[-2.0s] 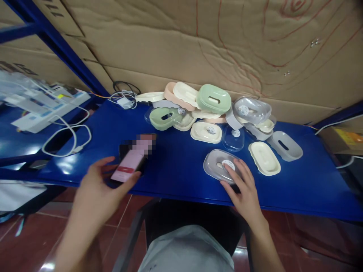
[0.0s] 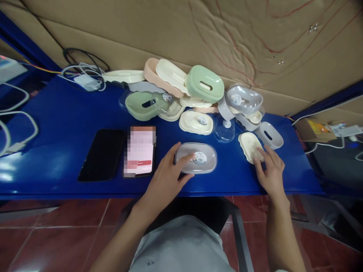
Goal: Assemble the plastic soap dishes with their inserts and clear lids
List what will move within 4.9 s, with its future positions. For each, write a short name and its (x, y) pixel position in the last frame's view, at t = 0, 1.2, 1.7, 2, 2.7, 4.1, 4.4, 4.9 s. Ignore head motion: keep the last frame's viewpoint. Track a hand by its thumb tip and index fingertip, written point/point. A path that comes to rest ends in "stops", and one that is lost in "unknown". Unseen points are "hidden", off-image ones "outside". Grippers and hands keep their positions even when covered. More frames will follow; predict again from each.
gray soap dish with clear lid: (196, 158) (63, 131) stops
cream soap dish insert: (251, 147) (231, 164) (210, 165) (213, 166) (203, 162) hidden hidden hidden
gray slotted soap dish: (269, 135) (270, 136) (231, 166) (212, 164) (203, 162) (202, 164) (203, 166) (204, 167)
clear lid with sticker: (197, 122) (197, 122) (197, 122) (197, 122) (197, 122) (204, 163) (204, 164) (206, 166)
left hand: (189, 172)/(193, 154) (158, 180)/(164, 169) (204, 176)/(208, 168) (198, 178)/(205, 167) (195, 174)/(196, 166) (198, 180)/(190, 146) (198, 181)/(195, 150) (199, 184)/(197, 153)
right hand: (256, 158)/(257, 148) (266, 150)/(274, 139) (238, 185)/(236, 175) (221, 183)/(217, 173) (218, 146)/(213, 133) (212, 182)/(205, 166) (213, 184)/(205, 167) (216, 186)/(207, 168)

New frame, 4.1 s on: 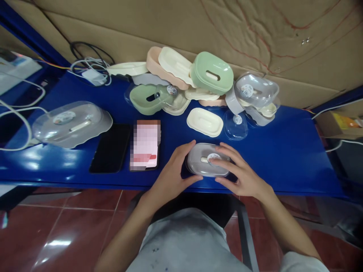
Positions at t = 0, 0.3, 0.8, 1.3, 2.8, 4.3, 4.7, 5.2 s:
gray slotted soap dish: (208, 160) (208, 162) (210, 163) (211, 166) (273, 147) stops
clear lid with sticker: (209, 159) (210, 160) (212, 161) (212, 164) (275, 145) stops
cream soap dish insert: (205, 122) (205, 122) (205, 122) (205, 122) (206, 142) (202, 159) (202, 166) (202, 166)
green slotted soap dish: (213, 73) (213, 73) (213, 73) (213, 73) (213, 73) (202, 159) (203, 164) (203, 163)
clear lid with sticker: (236, 125) (236, 125) (236, 125) (236, 125) (236, 125) (236, 125) (236, 135) (218, 154)
left hand: (203, 176)/(195, 141) (203, 177)/(200, 145) (204, 180)/(202, 149) (204, 181)/(203, 149) (203, 152)/(206, 151) (194, 175)/(197, 154) (196, 178)/(196, 157) (197, 181)/(186, 145)
right hand: (218, 179)/(211, 162) (219, 180)/(210, 163) (222, 183)/(212, 165) (219, 186)/(213, 169) (228, 103)/(239, 84) (215, 178)/(205, 167) (228, 160)/(233, 141) (228, 172)/(229, 154)

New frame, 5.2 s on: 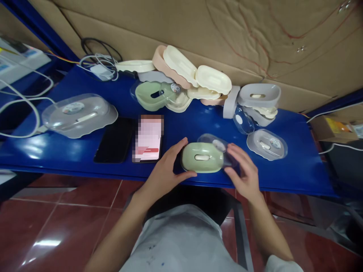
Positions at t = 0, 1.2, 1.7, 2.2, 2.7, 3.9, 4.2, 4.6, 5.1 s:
black smartphone: (115, 141) (115, 141) (115, 141) (115, 141) (117, 139) (125, 142) (126, 142) (137, 138) (136, 139)
gray slotted soap dish: (267, 144) (267, 144) (267, 144) (267, 144) (267, 144) (267, 144) (267, 144) (262, 153) (236, 152)
clear lid with sticker: (269, 143) (269, 143) (269, 143) (269, 143) (269, 143) (269, 143) (269, 143) (264, 152) (238, 151)
green slotted soap dish: (202, 157) (109, 120) (82, 144) (96, 126) (70, 139) (95, 123) stops
clear lid with sticker: (217, 148) (101, 115) (75, 142) (90, 124) (62, 137) (89, 121) stops
left hand: (197, 174)/(187, 140) (126, 150)/(70, 116) (85, 163)/(40, 141) (102, 143)/(60, 122) (86, 153)/(24, 138) (112, 152)/(67, 136) (134, 155)/(124, 147) (140, 150)/(132, 141) (217, 184)/(223, 174)
right hand: (225, 167)/(228, 150) (218, 170)/(216, 154) (215, 169)/(212, 158) (215, 169)/(211, 159) (104, 184)/(94, 165) (237, 171)/(240, 157) (238, 155)/(245, 139) (255, 163)/(269, 149) (231, 165)/(240, 148)

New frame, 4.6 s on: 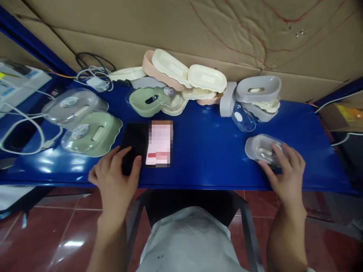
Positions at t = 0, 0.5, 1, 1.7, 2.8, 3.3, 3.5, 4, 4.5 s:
gray slotted soap dish: (265, 150) (236, 152) (225, 155) (224, 157) (185, 157) (133, 139) (111, 131) (53, 111) (53, 111)
clear lid with sticker: (268, 149) (238, 151) (227, 154) (225, 155) (184, 155) (130, 136) (107, 128) (48, 107) (48, 107)
green slotted soap dish: (147, 101) (147, 101) (147, 101) (147, 101) (147, 101) (147, 101) (147, 101) (147, 101) (158, 102)
left hand: (139, 157)/(131, 148) (218, 186)/(224, 176) (217, 169)/(217, 151) (218, 172)/(214, 155) (180, 176)/(162, 157) unknown
right hand: (260, 161)/(273, 145) (233, 164)/(240, 146) (225, 170)/(228, 152) (225, 172)/(228, 156) (240, 169)/(245, 149) (232, 163)/(233, 148) (231, 162)/(231, 149) stops

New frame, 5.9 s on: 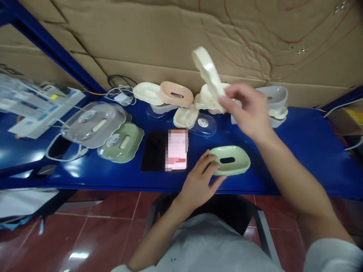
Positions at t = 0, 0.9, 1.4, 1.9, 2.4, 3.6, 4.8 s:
green slotted soap dish: (229, 160) (234, 158) (227, 166) (226, 166) (227, 166) (296, 140) (294, 139)
cream soap dish insert: (209, 77) (237, 169) (229, 166) (228, 166) hidden hidden hidden
clear lid with sticker: (202, 124) (202, 124) (202, 124) (209, 128) (230, 164) (298, 138) (297, 138)
cream soap dish insert: (185, 116) (185, 116) (185, 116) (185, 116) (185, 116) (191, 114) (223, 149)
left hand: (222, 179)/(221, 171) (226, 172)/(228, 165) (221, 182)/(222, 175) (220, 181)/(220, 173) (220, 180)/(219, 160) (187, 124)/(187, 117) (185, 102)/(177, 103)
right hand: (219, 104)/(219, 104) (245, 175)/(242, 162) (242, 158)/(235, 147) (216, 140)/(214, 128) (243, 183)/(241, 170) (264, 146)/(275, 127) (225, 150)/(221, 136)

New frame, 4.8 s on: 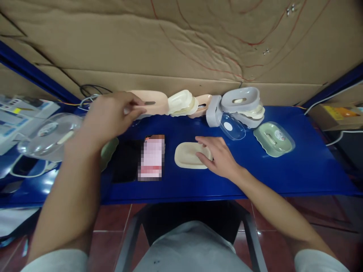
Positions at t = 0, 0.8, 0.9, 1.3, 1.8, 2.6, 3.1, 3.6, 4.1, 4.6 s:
clear lid with sticker: (233, 127) (233, 127) (233, 127) (229, 124) (242, 133) (209, 151) (205, 151) (205, 155) (207, 156) (265, 155)
cream soap dish insert: (192, 155) (195, 151) (192, 139) (191, 142) (198, 153) hidden hidden hidden hidden hidden
peach slotted soap dish: (147, 102) (193, 139) (193, 138) (194, 142) (201, 153) (202, 149) (199, 150) (199, 155) (199, 156) (259, 156)
left hand: (150, 108)/(146, 109) (189, 154)/(192, 149) (188, 151)/(189, 147) (187, 153)/(186, 151) (191, 164)/(191, 161) (191, 161)/(197, 141) (192, 164)/(196, 138) (190, 168)/(197, 143) (190, 168)/(199, 144) (181, 142)/(185, 131)
right hand: (198, 154)/(193, 140) (201, 168)/(198, 151) (202, 160)/(197, 148) (217, 140)/(217, 134) (249, 129)/(246, 128) (214, 156)/(207, 140) (206, 167)/(197, 148) (207, 171)/(194, 154) (207, 171)/(196, 154) (258, 169)/(261, 153)

